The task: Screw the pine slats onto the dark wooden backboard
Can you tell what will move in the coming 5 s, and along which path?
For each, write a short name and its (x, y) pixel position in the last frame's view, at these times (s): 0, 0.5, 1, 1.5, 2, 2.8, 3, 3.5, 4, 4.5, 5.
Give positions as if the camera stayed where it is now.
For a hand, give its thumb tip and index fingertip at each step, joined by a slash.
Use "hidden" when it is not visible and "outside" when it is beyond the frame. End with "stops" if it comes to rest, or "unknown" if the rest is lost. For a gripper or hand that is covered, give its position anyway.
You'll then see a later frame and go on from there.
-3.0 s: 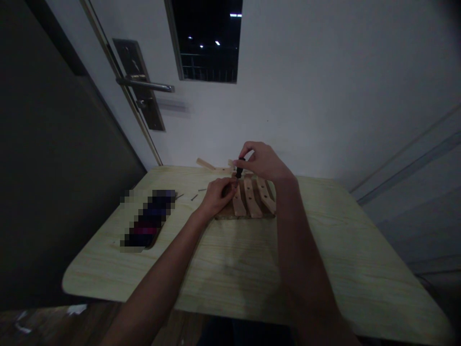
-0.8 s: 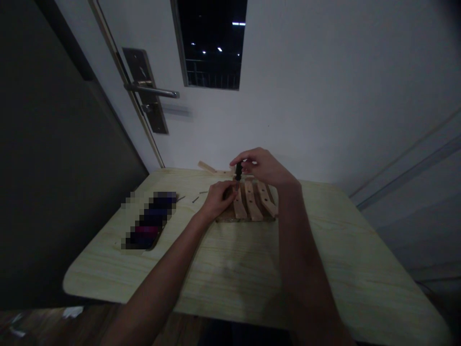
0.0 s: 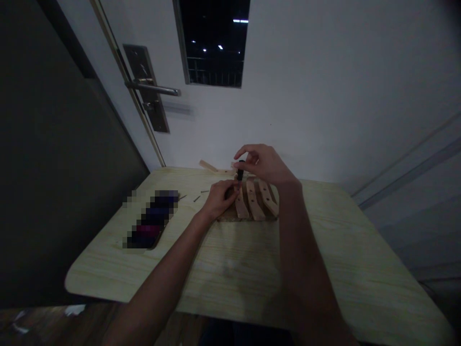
right hand: (235, 165)/(236, 162) (238, 167)/(244, 165) (244, 164)/(233, 162) (233, 166)/(242, 166) (243, 167)/(235, 163) (240, 170)/(240, 166) (237, 168)/(246, 166) (241, 167)/(236, 164) (246, 170)/(238, 165) (242, 169)/(241, 164) (236, 169)/(240, 164)

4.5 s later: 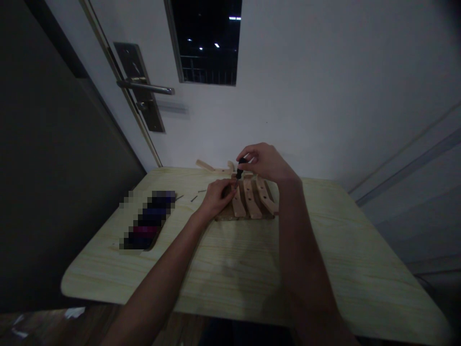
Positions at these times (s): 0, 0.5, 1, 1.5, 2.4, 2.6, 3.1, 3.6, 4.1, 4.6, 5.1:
right hand: (239, 167)/(237, 162) (233, 168)/(236, 162) (236, 167)/(232, 164) (239, 166)/(231, 163) (238, 168)/(229, 166) (237, 167)/(230, 162) (237, 168)/(231, 164) (234, 170)/(235, 164) (238, 171)/(230, 165) (235, 169)/(232, 163) (230, 166)/(234, 165)

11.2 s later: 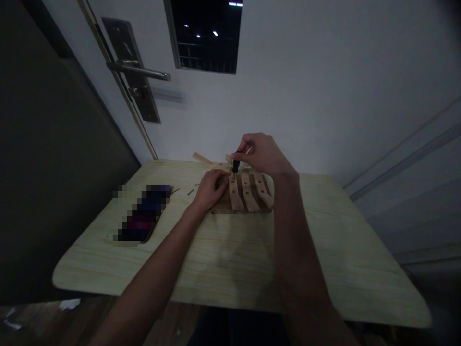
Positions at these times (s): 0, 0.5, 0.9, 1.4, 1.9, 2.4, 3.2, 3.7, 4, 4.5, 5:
left hand: (226, 181)/(229, 176) (227, 181)/(230, 176) (230, 181)/(232, 177) (232, 182)/(234, 179) (232, 183)/(233, 180) (232, 184)/(233, 180) (232, 184)/(234, 178) (227, 175)/(230, 175) (236, 183)/(239, 178) (233, 183)/(237, 176) (230, 185)/(233, 176)
right hand: (232, 156)/(238, 156) (239, 156)/(231, 154) (239, 158)/(233, 151) (233, 159)/(234, 159) (232, 161)/(228, 156) (228, 160)/(231, 160) (229, 155)/(240, 157) (225, 151)/(241, 157) (225, 152)/(241, 158) (237, 158)/(236, 158) (234, 152)/(241, 153)

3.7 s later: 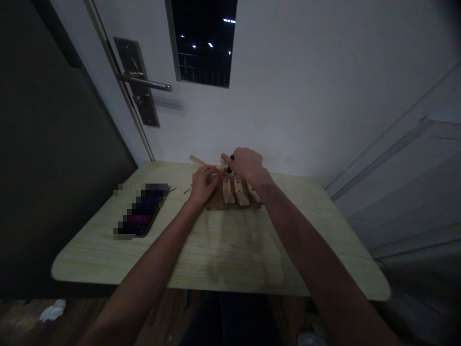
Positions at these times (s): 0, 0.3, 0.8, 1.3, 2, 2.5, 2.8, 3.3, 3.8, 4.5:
left hand: (221, 175)/(224, 175) (229, 182)/(232, 178) stops
right hand: (219, 154)/(234, 160) (219, 154)/(233, 161) (230, 160)/(229, 160) (227, 154)/(233, 156) (230, 155)/(230, 153) (221, 152)/(231, 156) (222, 159)/(228, 156) (229, 159)/(231, 158) (221, 163)/(225, 154) (227, 164)/(223, 159)

